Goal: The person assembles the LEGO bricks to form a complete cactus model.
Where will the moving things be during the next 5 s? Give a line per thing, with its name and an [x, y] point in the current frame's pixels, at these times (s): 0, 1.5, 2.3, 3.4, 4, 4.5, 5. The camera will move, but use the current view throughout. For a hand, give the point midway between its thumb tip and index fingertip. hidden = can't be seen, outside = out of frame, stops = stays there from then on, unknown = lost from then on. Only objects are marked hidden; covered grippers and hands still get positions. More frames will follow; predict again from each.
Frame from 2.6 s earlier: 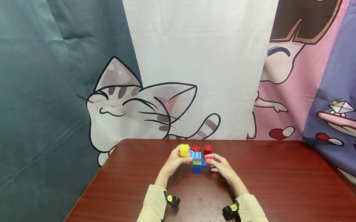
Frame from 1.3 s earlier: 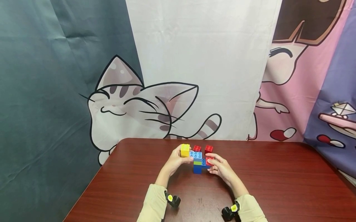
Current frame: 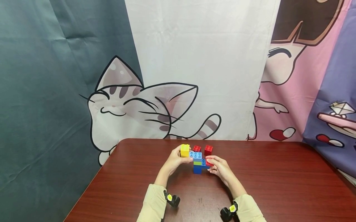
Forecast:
blue, lime and yellow LEGO cactus assembly: [196, 160] [195, 163] [190, 166] [180, 164] stops
flat red LEGO brick: [210, 162] [208, 165] [205, 167] [194, 165] stops
left hand: [191, 153] [189, 157] [185, 160] [174, 159] stops
right hand: [206, 160] [205, 162] [202, 154] [181, 148] stops

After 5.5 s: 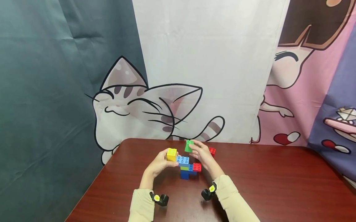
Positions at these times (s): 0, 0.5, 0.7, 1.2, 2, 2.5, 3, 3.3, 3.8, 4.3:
green square LEGO brick: [189, 146] [200, 144] [202, 148] [206, 149] [205, 155] stops
right hand: [189, 143] [200, 141] [203, 144] [206, 145] [204, 151] [203, 152] stops

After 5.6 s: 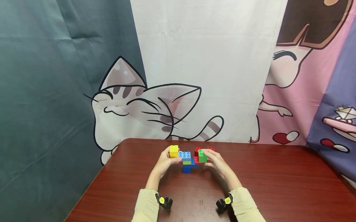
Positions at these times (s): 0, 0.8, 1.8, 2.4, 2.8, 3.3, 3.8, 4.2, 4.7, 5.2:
blue, lime and yellow LEGO cactus assembly: [185, 160] [185, 160] [185, 159] [185, 159] [185, 160] [185, 160] [188, 161] [192, 163] [195, 164] [196, 165]
flat red LEGO brick: [197, 160] [197, 160] [197, 161] [197, 161] [197, 161] [197, 161] [199, 162] [204, 164] [207, 167] [208, 168]
green square LEGO brick: [202, 156] [203, 156] [203, 156] [203, 156] [203, 157] [202, 157] [206, 158] [211, 161] [213, 167] [213, 168]
red square LEGO brick: [211, 149] [211, 149] [211, 149] [211, 151] [212, 153] [211, 154] [212, 146] [207, 146] [199, 153] [199, 155]
left hand: [179, 153] [179, 154] [180, 153] [180, 154] [179, 153] [180, 154] [182, 154] [187, 156] [190, 157] [191, 158]
right hand: [202, 152] [215, 151] [211, 151] [211, 152] [211, 152] [211, 152] [213, 143] [208, 144] [199, 151] [197, 154]

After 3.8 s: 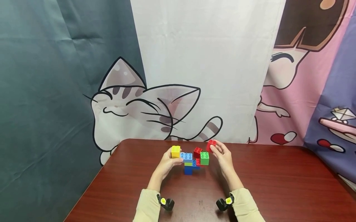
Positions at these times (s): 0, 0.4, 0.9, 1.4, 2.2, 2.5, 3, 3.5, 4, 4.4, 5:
blue, lime and yellow LEGO cactus assembly: [187, 161] [191, 163] [194, 164] stops
flat red LEGO brick: [199, 162] [204, 164] [206, 167] [207, 168] stops
green square LEGO brick: [205, 158] [210, 161] [212, 167] [212, 168] stops
red square LEGO brick: [211, 146] [206, 146] [199, 152] [198, 155] stops
left hand: [182, 154] [186, 156] [189, 157] [190, 158] stops
right hand: [212, 144] [207, 144] [199, 151] [196, 154] [196, 156] stops

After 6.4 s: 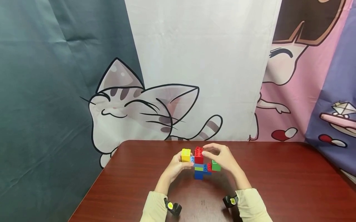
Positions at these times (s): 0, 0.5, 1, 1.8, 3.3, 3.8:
red square LEGO brick: [199, 149] [199, 149] [199, 149] [199, 149] [202, 149] [207, 149]
right hand: [203, 152] [213, 147] [212, 148] [202, 147] [202, 149] [209, 148]

